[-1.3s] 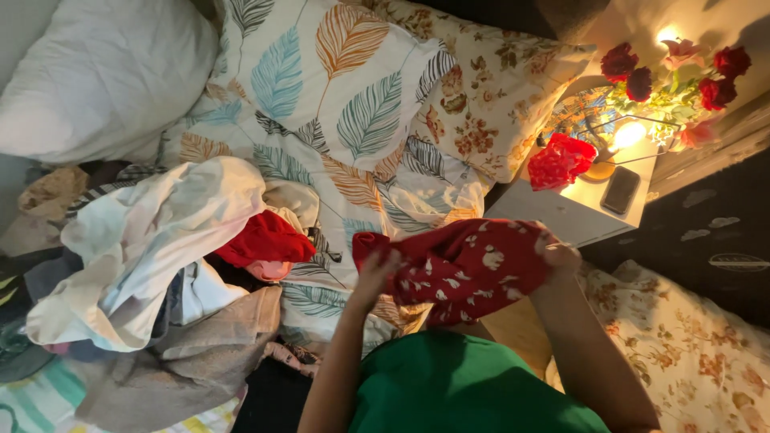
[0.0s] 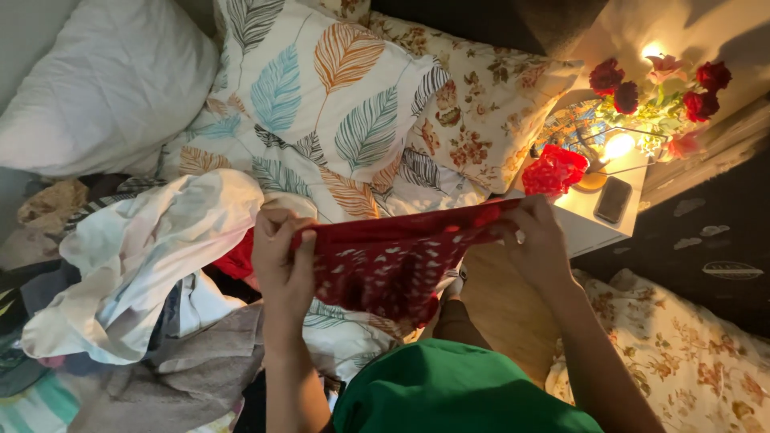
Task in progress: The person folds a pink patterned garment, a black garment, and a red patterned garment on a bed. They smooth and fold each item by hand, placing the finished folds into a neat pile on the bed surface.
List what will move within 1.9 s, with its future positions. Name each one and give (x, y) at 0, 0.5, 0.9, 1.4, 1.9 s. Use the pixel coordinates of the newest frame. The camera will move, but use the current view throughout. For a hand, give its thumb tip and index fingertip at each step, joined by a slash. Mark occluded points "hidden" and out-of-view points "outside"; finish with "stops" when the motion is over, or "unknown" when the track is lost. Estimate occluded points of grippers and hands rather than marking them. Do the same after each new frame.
red patterned garment: (391, 262) (418, 262) (414, 265) (412, 262) (433, 254)
left hand: (313, 229)/(309, 223) (345, 256)/(323, 239) (304, 246)/(302, 232) (275, 225)/(279, 221) (371, 219)/(366, 223)
right hand: (498, 232)/(501, 213) (553, 216)/(567, 206) (569, 235)/(587, 229) (547, 231)/(562, 222) (494, 213)/(509, 211)

